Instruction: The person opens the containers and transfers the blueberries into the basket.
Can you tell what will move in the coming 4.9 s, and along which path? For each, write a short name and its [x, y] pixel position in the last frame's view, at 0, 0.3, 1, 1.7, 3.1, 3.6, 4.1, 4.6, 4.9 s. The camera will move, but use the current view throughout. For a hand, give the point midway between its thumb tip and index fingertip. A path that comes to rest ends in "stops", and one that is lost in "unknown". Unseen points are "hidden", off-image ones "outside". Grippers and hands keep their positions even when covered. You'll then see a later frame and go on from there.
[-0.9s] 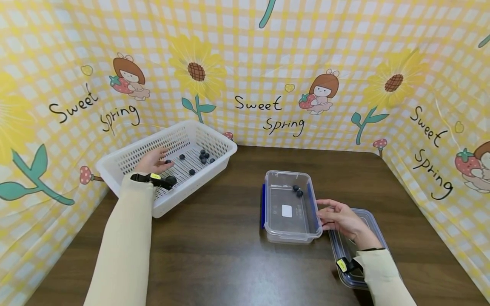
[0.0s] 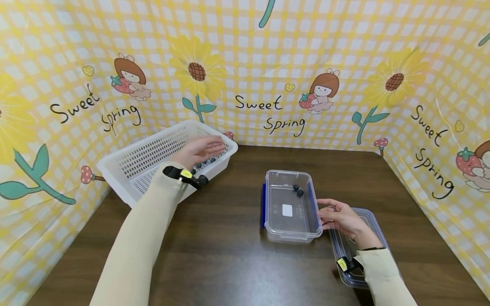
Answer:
dark blueberry: [299, 193] [299, 193] [299, 193] [302, 192] [307, 190] [287, 173] [255, 150] [215, 142] [201, 145]
left hand: [214, 140] [247, 151] [290, 186] [294, 190] [298, 187] [278, 170] [246, 149] [206, 141] [192, 142]

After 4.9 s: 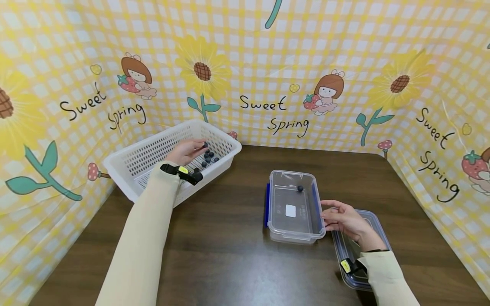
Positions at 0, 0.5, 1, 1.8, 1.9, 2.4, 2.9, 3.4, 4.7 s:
dark blueberry: [205, 144] [194, 154] [197, 158] [203, 167] stops
left hand: [196, 142] [186, 148] [191, 145] [255, 152] [262, 157] [284, 173] [291, 186] [297, 187] [300, 183]

